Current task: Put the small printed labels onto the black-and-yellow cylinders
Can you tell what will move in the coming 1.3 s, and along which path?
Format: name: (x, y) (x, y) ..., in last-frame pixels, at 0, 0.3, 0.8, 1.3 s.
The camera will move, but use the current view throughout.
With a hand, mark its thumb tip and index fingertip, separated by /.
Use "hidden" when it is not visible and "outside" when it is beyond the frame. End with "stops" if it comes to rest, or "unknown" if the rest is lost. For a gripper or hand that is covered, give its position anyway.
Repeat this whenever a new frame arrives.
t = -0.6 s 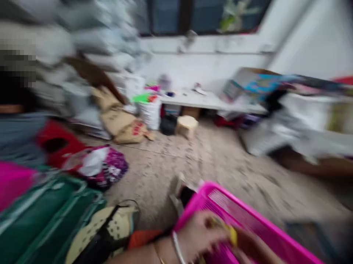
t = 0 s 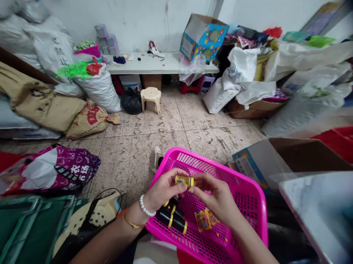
left hand: (189, 184)/(189, 176) (190, 181)/(189, 172) (187, 177)/(186, 175) (188, 184)/(187, 175)
right hand: (191, 188)/(191, 181) (188, 184)/(188, 178) (188, 186)/(189, 177) (190, 178)/(188, 179)

